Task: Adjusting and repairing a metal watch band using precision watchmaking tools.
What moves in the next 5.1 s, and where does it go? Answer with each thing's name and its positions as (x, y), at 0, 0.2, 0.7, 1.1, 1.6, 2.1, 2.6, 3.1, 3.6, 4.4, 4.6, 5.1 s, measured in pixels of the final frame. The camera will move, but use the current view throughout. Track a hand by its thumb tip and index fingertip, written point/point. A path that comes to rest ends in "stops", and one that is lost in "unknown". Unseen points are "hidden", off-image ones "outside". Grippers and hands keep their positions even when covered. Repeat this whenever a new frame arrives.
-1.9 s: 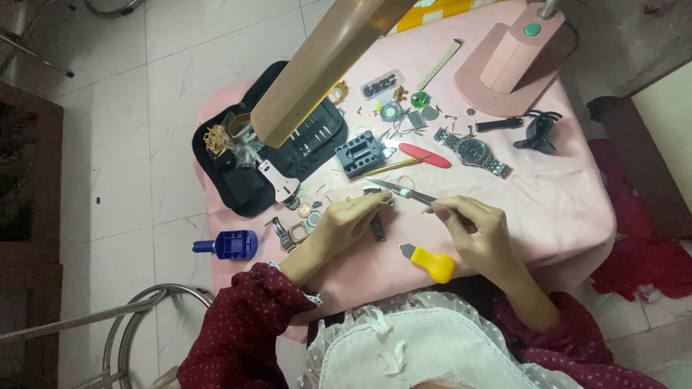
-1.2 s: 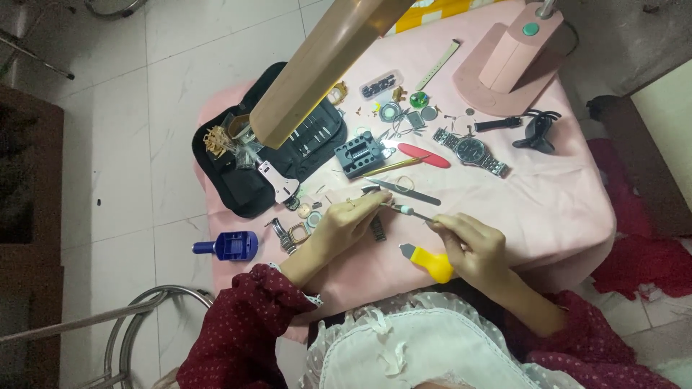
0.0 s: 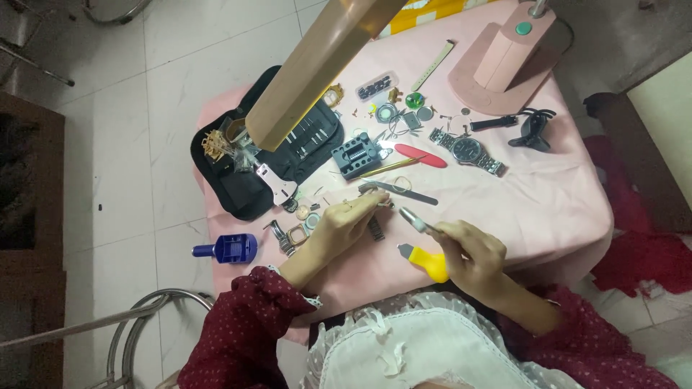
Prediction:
small watchmaker's hammer: (438, 233) (418, 225) (430, 221) (438, 218) (382, 211) (392, 200) (395, 193) (401, 187) (401, 182) (400, 211) (394, 207) (386, 205)
steel link watch band piece: (373, 224) (374, 224) (373, 224) (371, 225) (371, 226) (369, 224) (369, 224) (368, 226) (365, 228) (362, 232) stops
left hand: (376, 206)/(387, 199) (378, 206)/(389, 199) (376, 206)/(386, 200) (376, 207)/(387, 200) (378, 209)/(380, 203) (355, 211)/(345, 205) (380, 225)/(351, 210) (378, 218)/(354, 211) (377, 222)/(356, 212) (366, 221)/(348, 217) (367, 221)/(349, 216) (373, 215)/(371, 200)
right hand: (432, 229)/(426, 227) (425, 230)/(419, 229) (434, 228)/(431, 227) (435, 225)/(430, 225) (382, 208)/(377, 198) (396, 200)/(392, 196) (399, 196)/(395, 191) (403, 192)/(400, 188) (406, 188)/(402, 185) (409, 215)/(407, 212) (403, 215)/(402, 211) (396, 208)/(396, 207)

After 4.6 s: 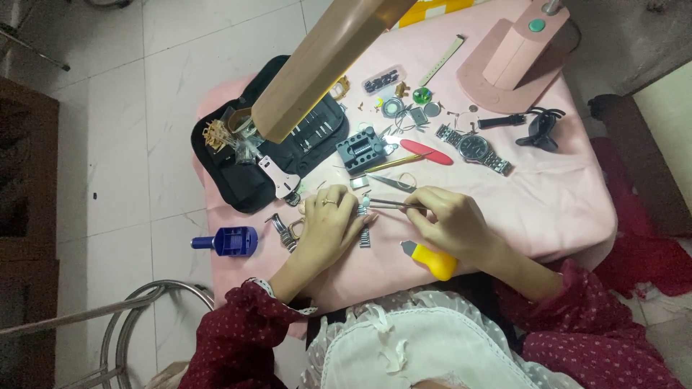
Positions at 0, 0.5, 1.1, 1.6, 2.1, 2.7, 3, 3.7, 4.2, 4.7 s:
small watchmaker's hammer: (399, 203) (391, 200) (390, 188) (369, 190) (369, 175) (372, 174) (375, 174) (383, 168) (383, 180) (382, 217)
steel link watch band piece: (364, 227) (365, 228) (390, 216) (380, 213) (385, 211) (386, 210) (385, 211) (381, 204) (373, 214) (360, 216)
thin steel pin punch: (389, 207) (383, 206) (386, 199) (381, 195) (376, 192) (374, 191) (374, 193) (375, 188) (377, 193) (375, 210)
left hand: (370, 217)/(352, 211) (378, 211)/(376, 196) (378, 212)/(384, 201) (378, 208)/(381, 201) (374, 200)/(377, 192) (376, 225)/(367, 201) (376, 224)/(370, 200) (354, 221)/(350, 199) (411, 249)/(407, 221) (395, 256)/(363, 223)
right hand: (408, 212)/(406, 208) (402, 204)/(402, 204) (400, 191)/(394, 187) (382, 187)/(374, 180) (371, 180)/(365, 169) (379, 183)/(372, 174) (381, 179)/(375, 175) (393, 173)/(387, 167) (396, 182)/(392, 179) (398, 202)/(414, 212)

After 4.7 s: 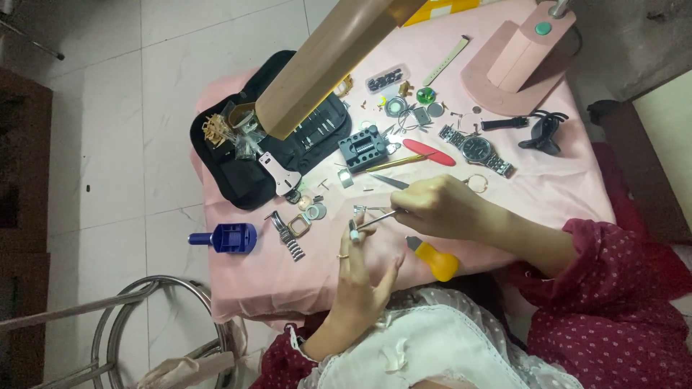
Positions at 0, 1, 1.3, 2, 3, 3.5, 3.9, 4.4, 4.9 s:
small watchmaker's hammer: (385, 216) (387, 211) (379, 216) (380, 193) (382, 240) (386, 245) (390, 251) (391, 251) (409, 242)
steel link watch band piece: (363, 214) (379, 204) (377, 204) (371, 203) stops
thin steel pin punch: (378, 209) hidden hidden hidden (380, 215) (382, 216) (385, 219) (384, 217) (402, 220)
left hand: (397, 255)/(366, 221) (386, 216)/(376, 185) (386, 216)/(389, 198) (375, 216)/(361, 175) (386, 218)/(369, 177) (386, 215)/(364, 173) (385, 216)/(369, 178) (392, 220)/(376, 181) (386, 217)/(401, 205)
right hand: (402, 201)/(418, 211) (399, 205)/(411, 211) (385, 216)/(383, 211) (385, 194)/(386, 195) (385, 232)/(378, 233) (390, 237)/(382, 238) (396, 241)/(396, 243) (392, 242)/(400, 243) (417, 237)/(419, 241)

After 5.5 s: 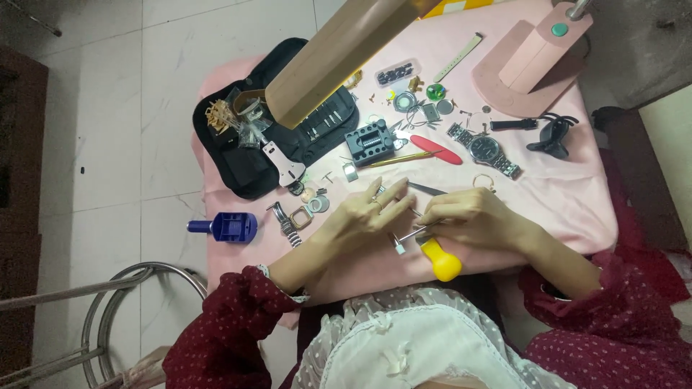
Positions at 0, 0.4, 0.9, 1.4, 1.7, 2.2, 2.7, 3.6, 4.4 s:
small watchmaker's hammer: (424, 229) (422, 227) (422, 229) (423, 231) (421, 232) (420, 225) (425, 203) (420, 242) (412, 259)
steel link watch band piece: (375, 194) (374, 194) (376, 194) (379, 195) (380, 193) (378, 196) (377, 203) (375, 216) (371, 221)
thin steel pin punch: (415, 213) (405, 206) (406, 206) (408, 208) (407, 207) (405, 204) (407, 199) (402, 223) (406, 236)
left hand: (392, 201)/(411, 197) (381, 204)/(383, 170) (378, 203)/(383, 173) (373, 202)/(381, 176) (376, 201)/(384, 173) (376, 201)/(388, 176) (376, 206)/(390, 181) (380, 239)/(376, 209) (392, 262)/(396, 222)
right hand: (428, 226)/(427, 231) (429, 226)/(428, 231) (432, 227)/(427, 231) (429, 229)/(426, 231) (433, 230)/(430, 236) (428, 225)/(418, 221) (427, 210)/(422, 189) (419, 241)/(421, 238) (416, 252)/(411, 245)

